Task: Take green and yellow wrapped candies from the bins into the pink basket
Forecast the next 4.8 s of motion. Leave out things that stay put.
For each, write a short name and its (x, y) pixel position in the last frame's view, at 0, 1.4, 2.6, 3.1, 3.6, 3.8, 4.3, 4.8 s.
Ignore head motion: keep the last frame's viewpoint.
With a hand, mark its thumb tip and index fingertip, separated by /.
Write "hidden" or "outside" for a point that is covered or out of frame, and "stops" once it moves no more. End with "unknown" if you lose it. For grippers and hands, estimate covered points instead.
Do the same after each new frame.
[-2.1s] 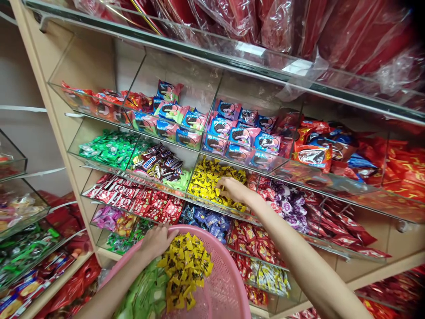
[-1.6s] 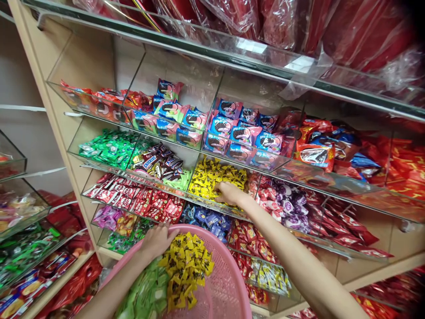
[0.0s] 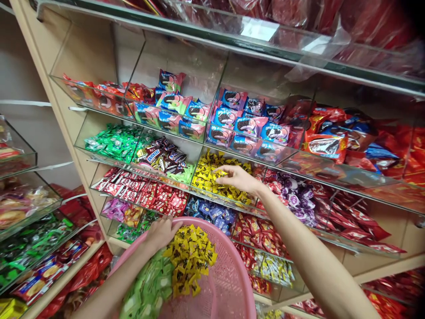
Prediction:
handful of yellow wrapped candies: (221, 175) (197, 256) hidden hidden hidden hidden hidden hidden
handful of yellow wrapped candies: hidden hidden (232, 177) (231, 188) (231, 187) (232, 185) (230, 187) (228, 187)
right hand: (217, 183)/(212, 175) (191, 259)/(197, 250) (231, 182)/(232, 177) (233, 195)/(227, 186) (233, 193)/(226, 183) (232, 191)/(228, 183) (225, 195)/(227, 185) (227, 195)/(227, 185)

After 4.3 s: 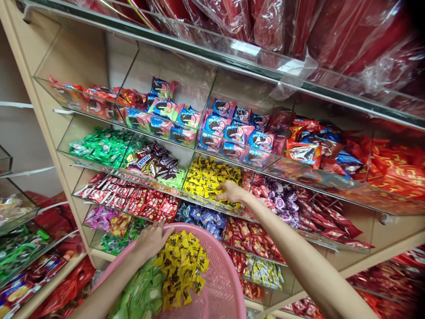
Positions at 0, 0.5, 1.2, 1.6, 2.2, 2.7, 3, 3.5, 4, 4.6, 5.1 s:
pink plastic basket: (178, 276) (178, 278) (176, 288) (175, 290) (175, 291) (179, 286) (177, 281) stops
handful of yellow wrapped candies: (220, 191) (219, 192) (222, 195) (196, 270) hidden hidden hidden hidden hidden hidden hidden
handful of yellow wrapped candies: hidden hidden hidden hidden hidden hidden hidden (209, 186) (215, 176) (208, 188) (217, 188)
right hand: (216, 199)/(217, 190) (217, 199)/(217, 189) (216, 204)/(214, 194) (203, 276)/(197, 271) (203, 272)/(195, 258) (212, 199)/(209, 194) (207, 185)/(208, 184) (207, 186)/(208, 184) (211, 179)/(212, 178) (202, 191)/(207, 186) (217, 193)/(214, 185)

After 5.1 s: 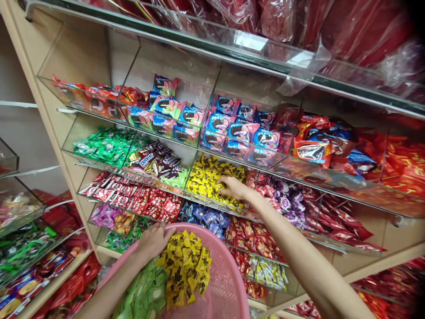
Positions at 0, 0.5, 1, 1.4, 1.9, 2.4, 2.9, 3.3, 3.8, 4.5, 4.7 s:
pink plastic basket: (181, 276) (180, 276) (180, 276) (180, 281) (178, 288) (179, 289) (182, 281) (180, 276) stops
handful of yellow wrapped candies: (220, 187) (217, 189) (220, 189) (223, 179) (197, 258) hidden hidden hidden hidden hidden hidden
right hand: (220, 192)/(217, 184) (220, 194)/(215, 189) (219, 194)/(217, 191) (218, 185)/(215, 182) (196, 273)/(188, 260) (197, 272)/(194, 258) (207, 213)/(203, 207) (211, 197)/(207, 192) (215, 189)/(217, 189) (220, 203)/(218, 199) (220, 202)/(218, 199)

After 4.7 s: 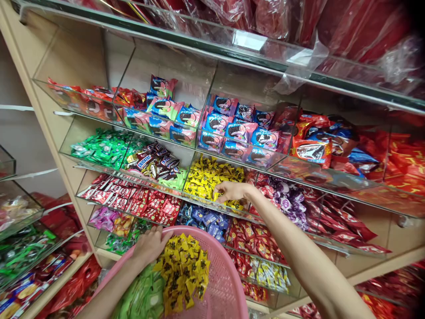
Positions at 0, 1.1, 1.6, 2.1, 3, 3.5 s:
pink plastic basket: (179, 277) (178, 280) (178, 282) (179, 282) (178, 290) (178, 286)
handful of yellow wrapped candies: (218, 193) (207, 190) (209, 187) (207, 190) (196, 252) hidden
right hand: (218, 204)/(217, 200) (206, 200)/(202, 191) (209, 193)/(205, 186) (203, 199)/(200, 191) (196, 265)/(190, 247) (192, 268)/(189, 247)

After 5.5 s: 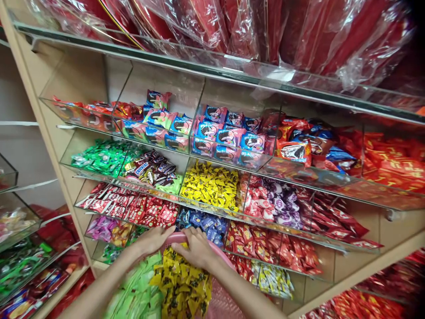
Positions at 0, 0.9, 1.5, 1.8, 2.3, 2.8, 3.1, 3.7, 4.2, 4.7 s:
pink plastic basket: (178, 281) (189, 287) (189, 285) (187, 286) (195, 279) (198, 270) (197, 273) (198, 274) (201, 277) (196, 279)
handful of yellow wrapped candies: hidden hidden (219, 191) (216, 194) (217, 186) (221, 188) (223, 186) (220, 193) (217, 194) (206, 196)
left hand: (176, 228)/(165, 245) (180, 236)/(168, 249) (180, 233)/(168, 246) (178, 232)/(166, 245) (181, 234)/(172, 244) (184, 235)/(174, 245) (182, 235)/(172, 246) (185, 233)/(173, 246) (188, 233)/(177, 245) (182, 235)/(171, 247)
right hand: (175, 246)/(181, 235) (227, 187)/(223, 187) (221, 196)/(218, 191) (217, 194)/(215, 191) (214, 193)/(216, 188) (218, 196)/(219, 190) (223, 195)/(221, 189) (223, 202)/(215, 194) (219, 204)/(213, 195) (207, 204)/(203, 199)

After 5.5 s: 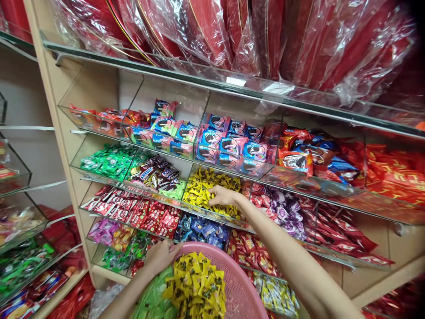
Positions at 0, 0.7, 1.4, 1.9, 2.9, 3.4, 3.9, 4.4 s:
pink plastic basket: (197, 286) (197, 289) (195, 311) (191, 318) (191, 313) (192, 316) (197, 304) (199, 298)
handful of yellow wrapped candies: (212, 197) (202, 201) (221, 210) (205, 257) hidden hidden hidden hidden
right hand: (210, 205)/(210, 203) (193, 209)/(200, 205) (217, 206)/(220, 206) (208, 270)/(205, 254) (209, 267)/(210, 258) (197, 275)/(208, 258) (206, 221)/(208, 215) (205, 208)/(208, 197)

